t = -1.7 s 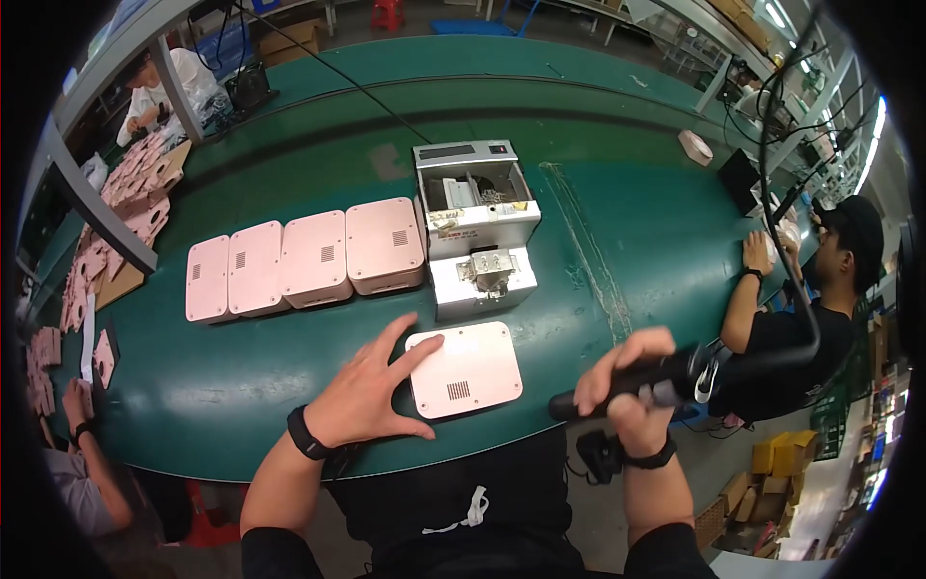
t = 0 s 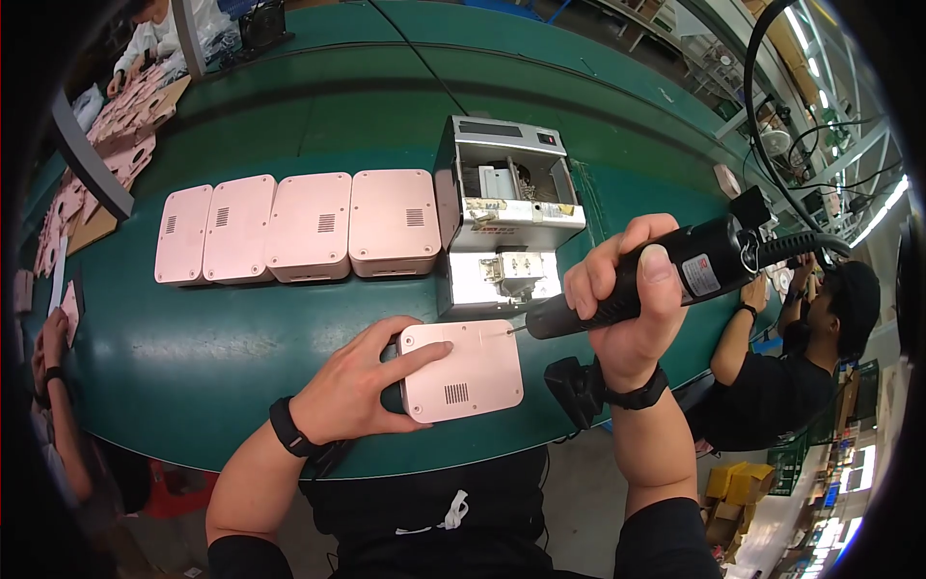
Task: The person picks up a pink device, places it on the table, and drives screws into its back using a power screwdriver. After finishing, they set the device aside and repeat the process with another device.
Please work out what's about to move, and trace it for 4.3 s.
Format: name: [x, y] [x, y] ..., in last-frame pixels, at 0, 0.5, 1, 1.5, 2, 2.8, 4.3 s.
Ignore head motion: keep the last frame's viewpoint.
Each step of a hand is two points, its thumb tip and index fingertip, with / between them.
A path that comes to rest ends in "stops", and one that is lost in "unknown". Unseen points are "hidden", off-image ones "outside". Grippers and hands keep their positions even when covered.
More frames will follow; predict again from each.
black power screwdriver: [647, 276] [673, 266] [650, 257] [602, 262] [626, 270] [643, 278] [681, 279]
pink box-shaped device: [460, 371] [461, 369] [460, 368] [459, 370] [461, 367] [503, 362] [481, 363]
left hand: [422, 420]/[449, 351] [423, 422]/[448, 351] [425, 419]/[451, 347] [427, 422]/[452, 349] [429, 421]/[454, 349] [470, 412]/[499, 340] [442, 408]/[476, 338]
right hand: [653, 250]/[627, 238] [687, 220]/[657, 211] [680, 203]/[640, 196] [618, 224]/[580, 214] [650, 229]/[614, 220] [662, 233]/[622, 213] [709, 227]/[666, 223]

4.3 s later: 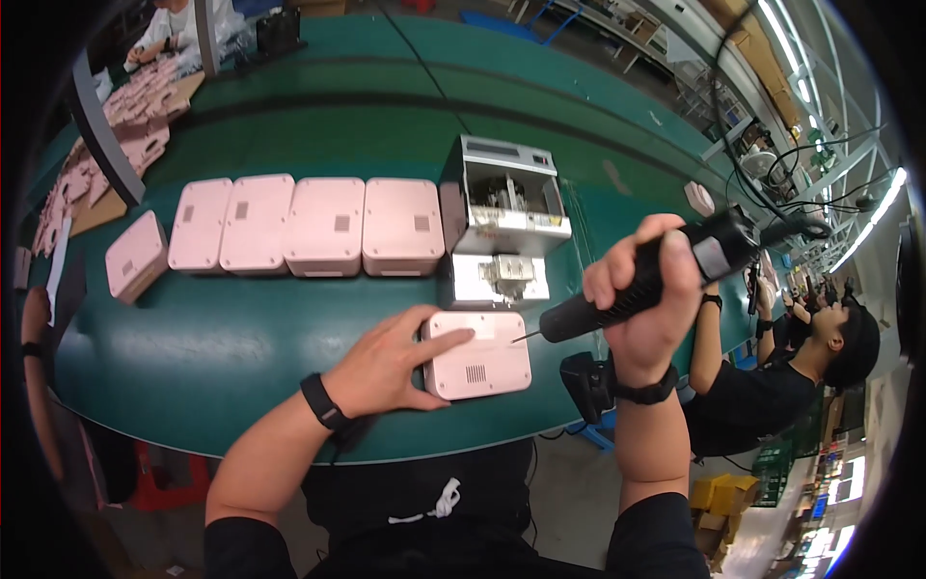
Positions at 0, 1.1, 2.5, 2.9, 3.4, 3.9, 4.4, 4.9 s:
black power screwdriver: [651, 275] [652, 341] [616, 374] [617, 377] [606, 375] [628, 240] [585, 377] [533, 391]
pink box-shaped device: [476, 355] [486, 346] [460, 350] [461, 352] [461, 352] [461, 352] [445, 354] [440, 354]
right hand: [674, 231]/[639, 230] [679, 341]/[642, 312] [661, 385]/[624, 334] [663, 382]/[620, 340] [639, 397]/[606, 337] [676, 201]/[634, 192] [676, 386]/[601, 325] [583, 417]/[550, 344]

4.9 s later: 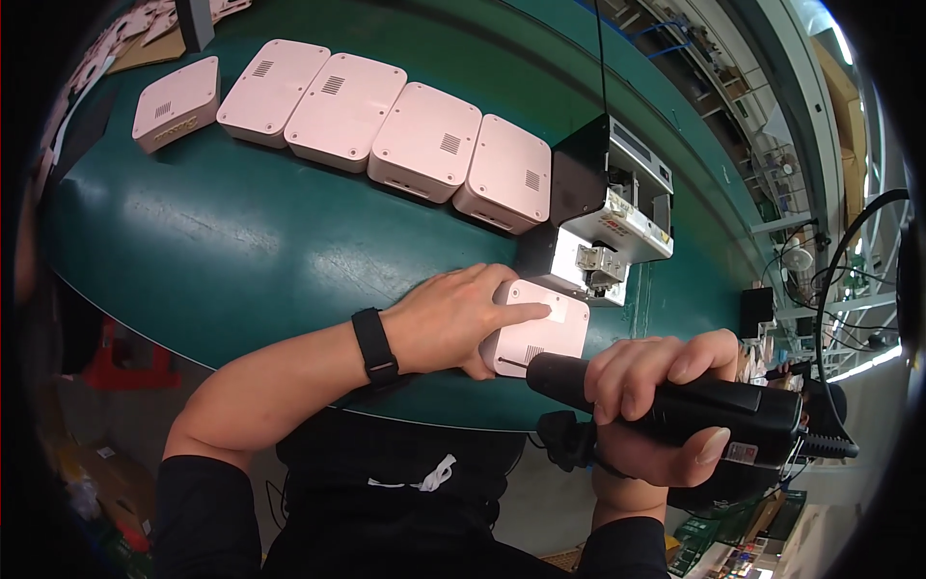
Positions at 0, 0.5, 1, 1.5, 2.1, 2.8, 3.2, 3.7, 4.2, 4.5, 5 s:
black power screwdriver: [673, 404] [710, 418] [657, 489] [635, 499] [660, 453] [671, 426] [671, 433] [754, 302] [744, 325] [720, 328] [713, 331]
pink box-shaped device: [537, 329] [550, 335] [669, 394] [747, 336] stops
pink box-shaped device: [176, 104] [176, 104] [176, 104] [176, 104] [173, 108] [348, 329] [523, 353] [517, 341] stops
left hand: [486, 361]/[548, 310] [484, 358]/[546, 305] [525, 366]/[534, 329] [643, 349]/[620, 353] [188, 78]/[184, 51] [349, 394]/[371, 297] [500, 404]/[558, 330] [477, 379]/[540, 321] stops
right hand: [738, 439]/[685, 361] [787, 451]/[735, 379] [653, 511]/[653, 464] [606, 513]/[634, 479] [679, 451]/[665, 425] [682, 431]/[670, 404] [667, 427]/[670, 404] [760, 264]/[752, 255] [748, 293]/[738, 286] [719, 298]/[711, 291] [716, 307]/[710, 296]

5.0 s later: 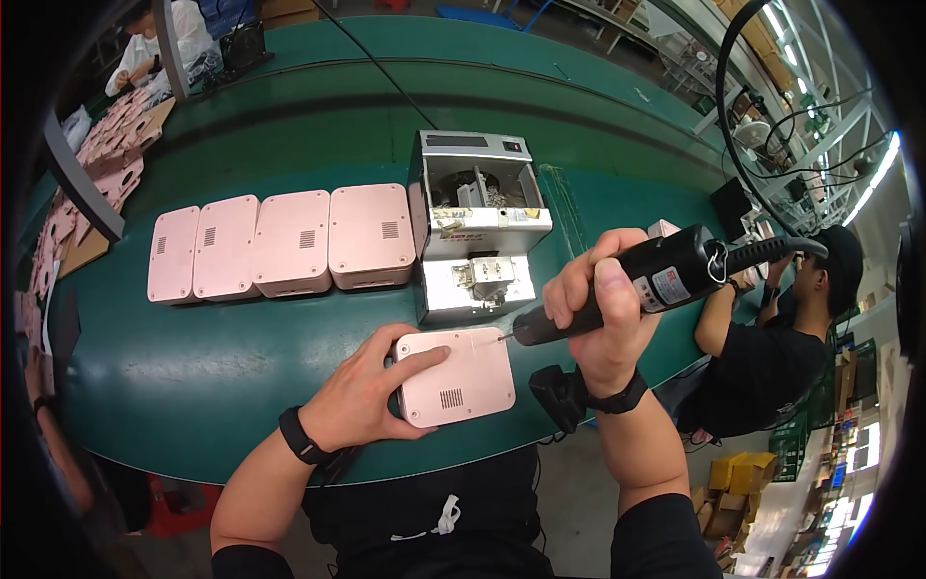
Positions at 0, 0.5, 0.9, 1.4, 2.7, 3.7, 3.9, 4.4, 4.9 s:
black power screwdriver: [619, 289] [653, 251] [619, 250] [577, 269] [563, 287] [496, 301] [507, 294] [632, 233] [649, 334]
pink box-shaped device: [454, 376] [454, 379] [444, 382] [441, 378] [442, 379] [443, 379] [444, 379] [433, 375] [435, 376]
right hand: [606, 263]/[600, 252] [661, 206]/[646, 196] [620, 208]/[594, 201] [562, 249]/[549, 236] [564, 250]/[538, 229] [458, 315]/[464, 266] [473, 298]/[473, 257] [652, 177]/[630, 175] [671, 302]/[640, 284]

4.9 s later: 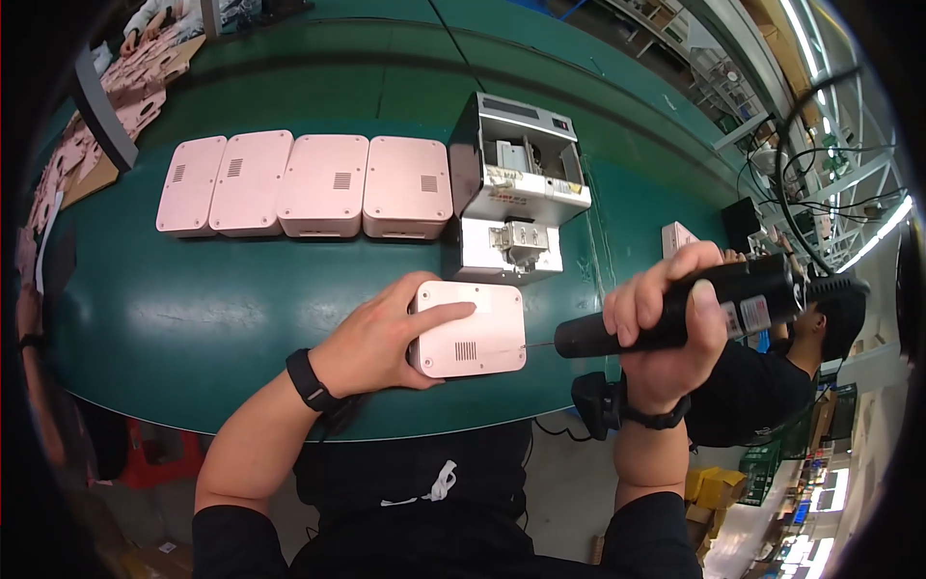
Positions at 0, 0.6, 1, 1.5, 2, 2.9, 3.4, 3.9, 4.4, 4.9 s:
black power screwdriver: [680, 310] [660, 341] [671, 320] [659, 246] [645, 368] [630, 373] [663, 219] [593, 387] [535, 396] [541, 394]
pink box-shaped device: [469, 330] [479, 326] [479, 324] [465, 329] [465, 329] [465, 327] [466, 334] [444, 332] [435, 330] [435, 335]
right hand: [704, 283]/[675, 265] [678, 336]/[654, 307] [691, 317]/[665, 288] [681, 205]/[654, 196] [681, 381]/[655, 319] [635, 387]/[617, 336] [682, 176]/[657, 170] [690, 414]/[634, 332] [579, 441]/[573, 349] [590, 430]/[581, 344]

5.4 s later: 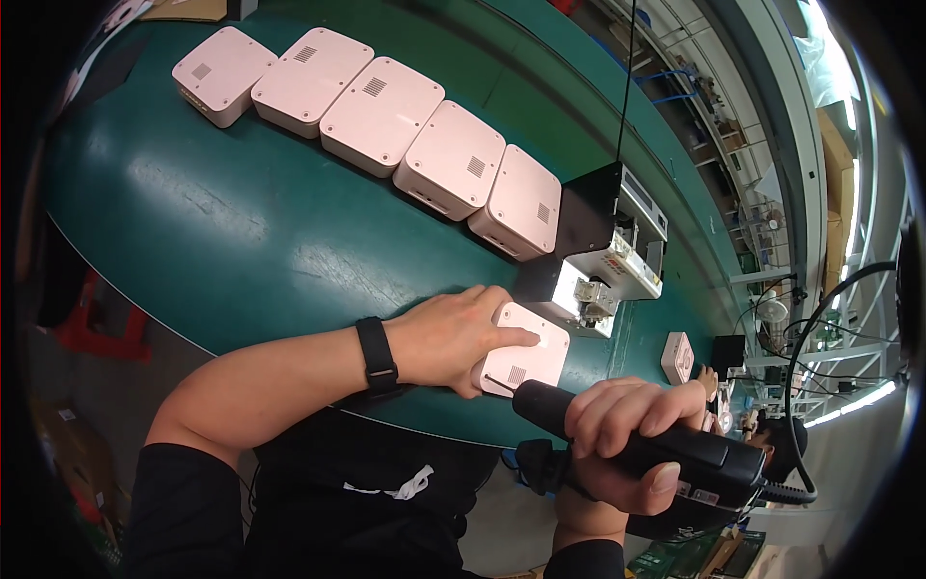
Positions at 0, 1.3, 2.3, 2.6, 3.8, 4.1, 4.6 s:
black power screwdriver: [644, 441] [618, 486] [634, 481] [647, 451] [718, 320] [718, 351] [700, 342]
pink box-shaped device: [522, 352] [688, 379] [688, 379] [688, 379] [688, 379] hidden hidden
pink box-shaped device: [223, 75] [223, 75] [232, 176] [421, 333] [532, 365] stops
left hand: [473, 383]/[533, 340] [604, 357]/[577, 374] [235, 245]/[240, 158] [410, 434]/[433, 370] [464, 393]/[523, 338] stops
right hand: [677, 480]/[665, 411] [608, 488]/[620, 465] [649, 484]/[643, 463] [648, 443]/[645, 422] [735, 290]/[720, 285] [736, 325]/[725, 319] [707, 317]/[694, 315]

